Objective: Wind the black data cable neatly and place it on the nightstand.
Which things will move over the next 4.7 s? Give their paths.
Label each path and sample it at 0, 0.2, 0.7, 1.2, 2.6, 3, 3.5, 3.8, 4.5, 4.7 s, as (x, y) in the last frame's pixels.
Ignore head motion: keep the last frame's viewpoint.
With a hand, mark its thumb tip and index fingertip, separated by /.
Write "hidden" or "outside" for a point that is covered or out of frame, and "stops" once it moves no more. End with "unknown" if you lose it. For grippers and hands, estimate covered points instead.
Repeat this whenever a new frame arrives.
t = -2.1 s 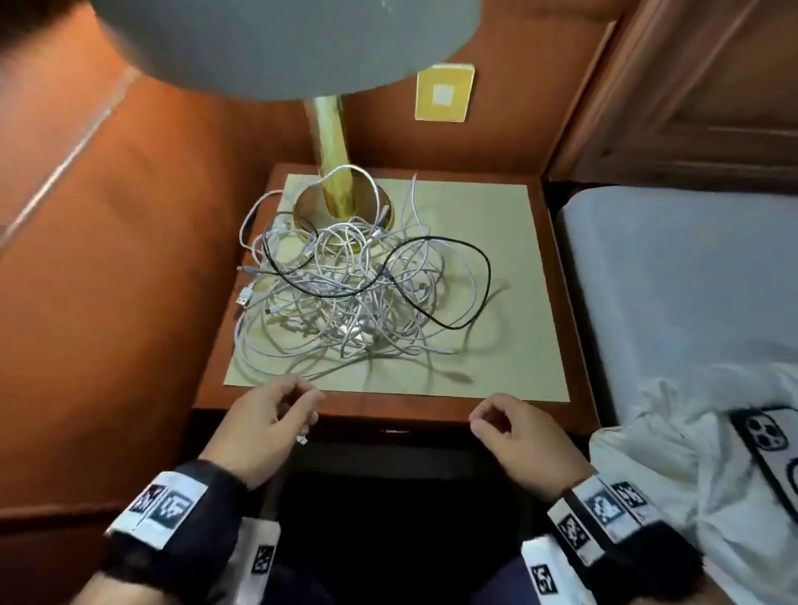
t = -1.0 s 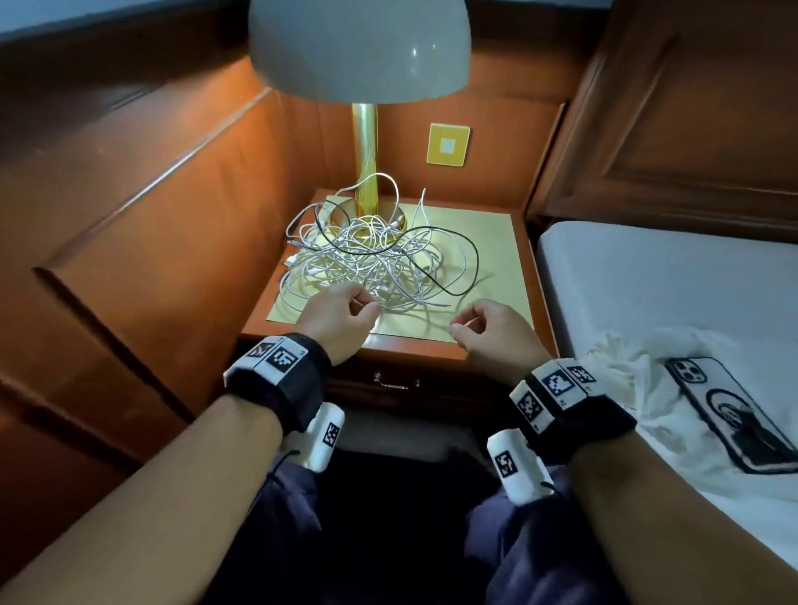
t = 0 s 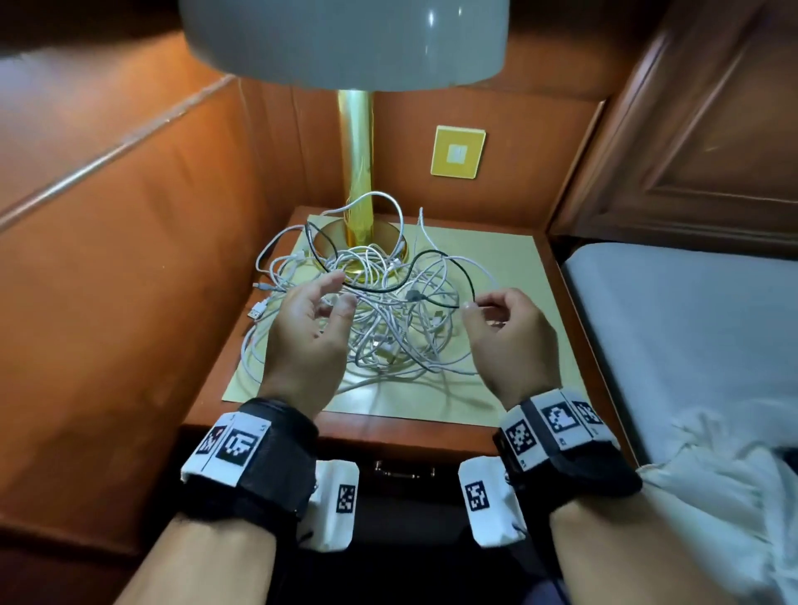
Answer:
black data cable: (405, 279) (432, 270) (437, 359) (466, 359) outside outside outside outside outside outside
left hand: (348, 292)/(343, 269) (339, 284)/(338, 263) (382, 308)/(385, 293) (430, 386)/(433, 382) outside/(329, 593) outside outside outside outside outside
right hand: (471, 300)/(475, 305) (542, 295)/(533, 292) (439, 369)/(451, 283) (498, 301)/(474, 310) outside outside outside outside outside outside

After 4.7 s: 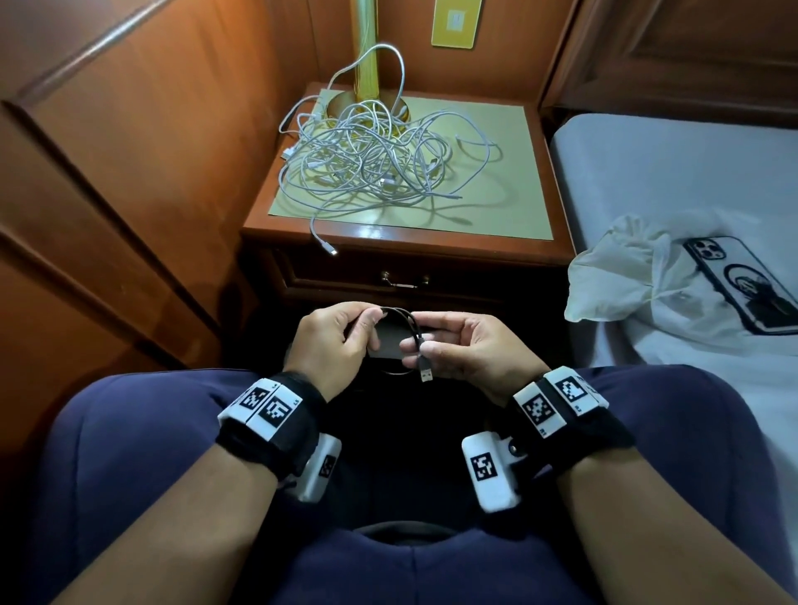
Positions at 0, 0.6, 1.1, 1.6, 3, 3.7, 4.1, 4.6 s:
black data cable: (408, 324) (411, 329) (441, 290) (440, 309) (496, 162) (549, 171) (612, 152) (556, 152)
left hand: (374, 308)/(382, 326) (378, 305)/(392, 314) (356, 293)/(368, 295) (401, 337)/(402, 342) (496, 124)/(490, 136) (525, 157)/(526, 154) (491, 154)/(498, 149) (505, 204)/(506, 208)
right hand: (423, 352)/(410, 323) (422, 334)/(419, 342) (477, 282)/(462, 293) (453, 296)/(445, 307) (524, 164)/(505, 204) (583, 145)/(561, 160) (650, 146)/(632, 148) (571, 146)/(560, 164)

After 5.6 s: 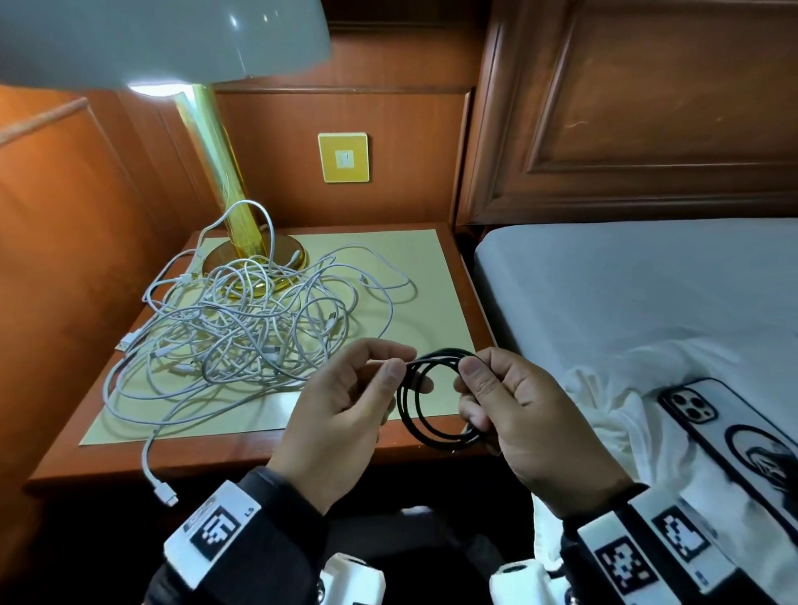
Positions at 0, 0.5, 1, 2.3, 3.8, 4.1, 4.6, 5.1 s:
black data cable: (440, 398) (427, 406) (420, 394) (474, 350) (434, 420) (436, 408) (436, 402) (439, 387)
left hand: (398, 363)/(410, 362) (400, 362)/(419, 373) (382, 351)/(386, 348) (384, 387)/(397, 379) (429, 376)/(427, 365) (427, 383)/(426, 360) (433, 383)/(426, 372) (407, 353)/(398, 342)
right hand: (463, 354)/(456, 392) (441, 366)/(446, 417) (445, 367)/(419, 390) (502, 341)/(484, 367) (446, 369)/(440, 416) (453, 359)/(446, 400) (463, 345)/(452, 394) (466, 343)/(460, 385)

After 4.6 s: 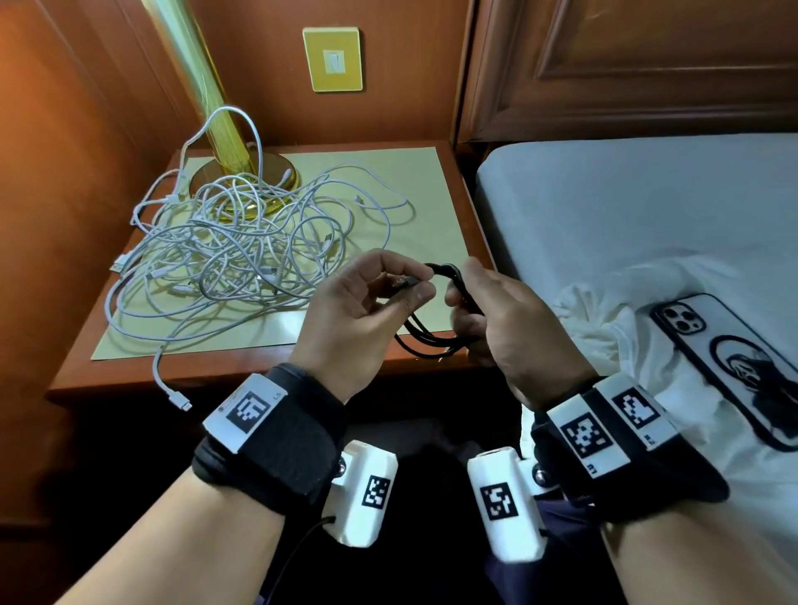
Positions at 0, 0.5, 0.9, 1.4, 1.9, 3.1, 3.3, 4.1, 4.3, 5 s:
black data cable: (434, 311) (436, 296) (438, 308) (425, 307) (412, 317) (394, 292) (411, 293) (409, 296) (420, 295) (411, 298)
left hand: (431, 293)/(424, 281) (405, 261)/(396, 251) (402, 282)/(401, 288) (389, 268)/(382, 277) (393, 261)/(387, 278) (345, 239)/(352, 251) (360, 242)/(367, 256) (363, 248)/(368, 264) (374, 248)/(381, 263) (373, 243)/(379, 259)
right hand: (462, 254)/(449, 303) (465, 252)/(458, 294) (456, 259)/(450, 297) (444, 273)/(440, 268) (431, 293)/(436, 292) (417, 287)/(416, 312) (437, 280)/(427, 293) (427, 302)/(430, 299) (437, 299)/(439, 282) (422, 303)/(430, 300)

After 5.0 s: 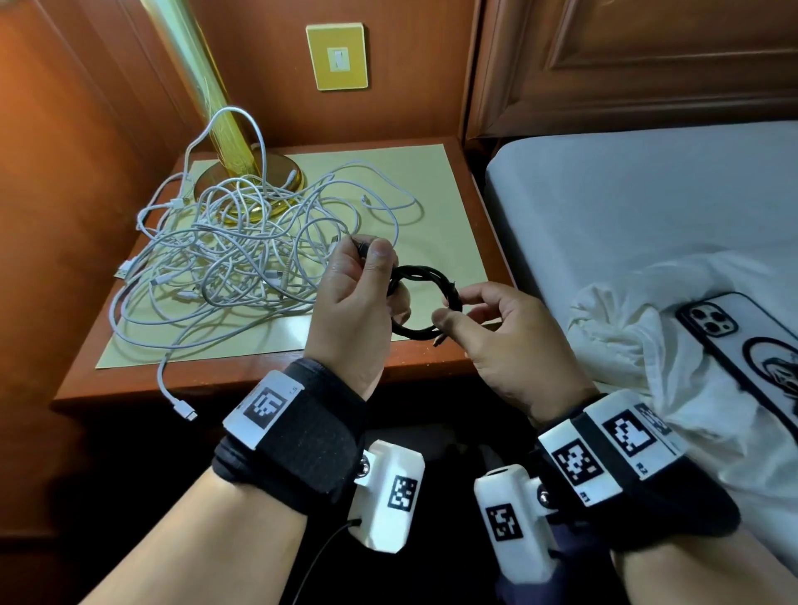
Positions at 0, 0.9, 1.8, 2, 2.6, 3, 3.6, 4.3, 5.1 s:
black data cable: (421, 302) (401, 298) (440, 284) (426, 291) (431, 286) (441, 277) (434, 272) (452, 283) (446, 309)
left hand: (380, 244)/(387, 262) (340, 236)/(352, 255) (398, 251)/(398, 262) (387, 248)/(387, 255) (398, 261)/(407, 253) (397, 265)/(401, 253) (389, 256)/(390, 252) (403, 270)/(398, 267) (419, 279)/(427, 315)
right hand: (433, 307)/(441, 304) (423, 340)/(433, 335) (448, 305)/(457, 289) (447, 308)/(438, 287) (467, 274)/(433, 295) (465, 264)/(449, 280) (463, 283)/(455, 278) (486, 262)/(468, 253) (464, 281)/(449, 286)

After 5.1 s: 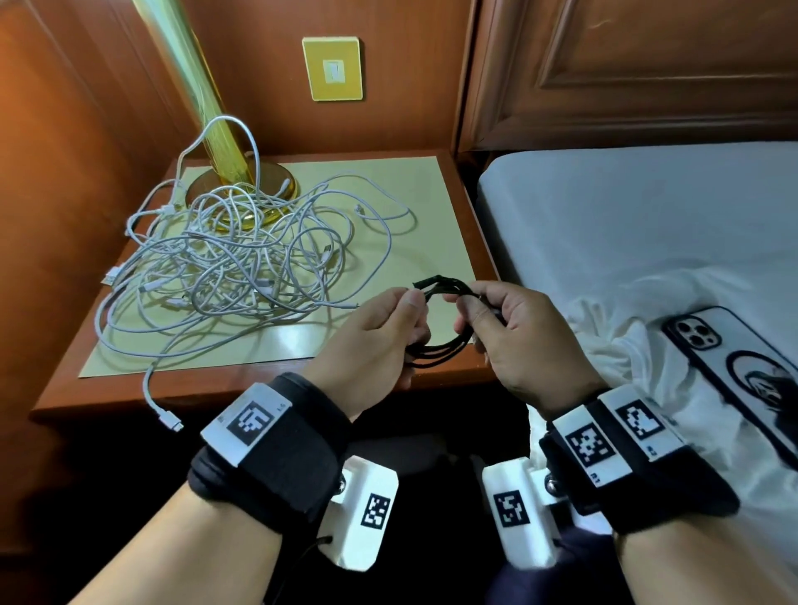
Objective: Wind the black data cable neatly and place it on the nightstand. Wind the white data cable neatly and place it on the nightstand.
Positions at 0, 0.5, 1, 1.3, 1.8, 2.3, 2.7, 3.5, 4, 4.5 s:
black data cable: (439, 321) (419, 299) (453, 326) (454, 315) stops
white data cable: (217, 268) (217, 268) (217, 268) (217, 268) (217, 268) (217, 268) (217, 268) (185, 299) (168, 300) (162, 305)
left hand: (412, 290)/(420, 326) (388, 262)/(398, 299) (401, 308)/(397, 291) (395, 325)/(387, 305) (352, 339)/(346, 326) (165, 361)/(160, 364) (182, 374)/(159, 379) (169, 379)/(151, 346) outside outside/(24, 381)
right hand: (456, 292)/(441, 298) (452, 285)/(444, 278) (470, 312)/(465, 326) (473, 294)/(468, 305) (466, 300)/(498, 276) (376, 320)/(387, 297) (265, 328)/(276, 317) (199, 320)/(223, 337) (191, 303)/(250, 252) (141, 312)/(173, 293)

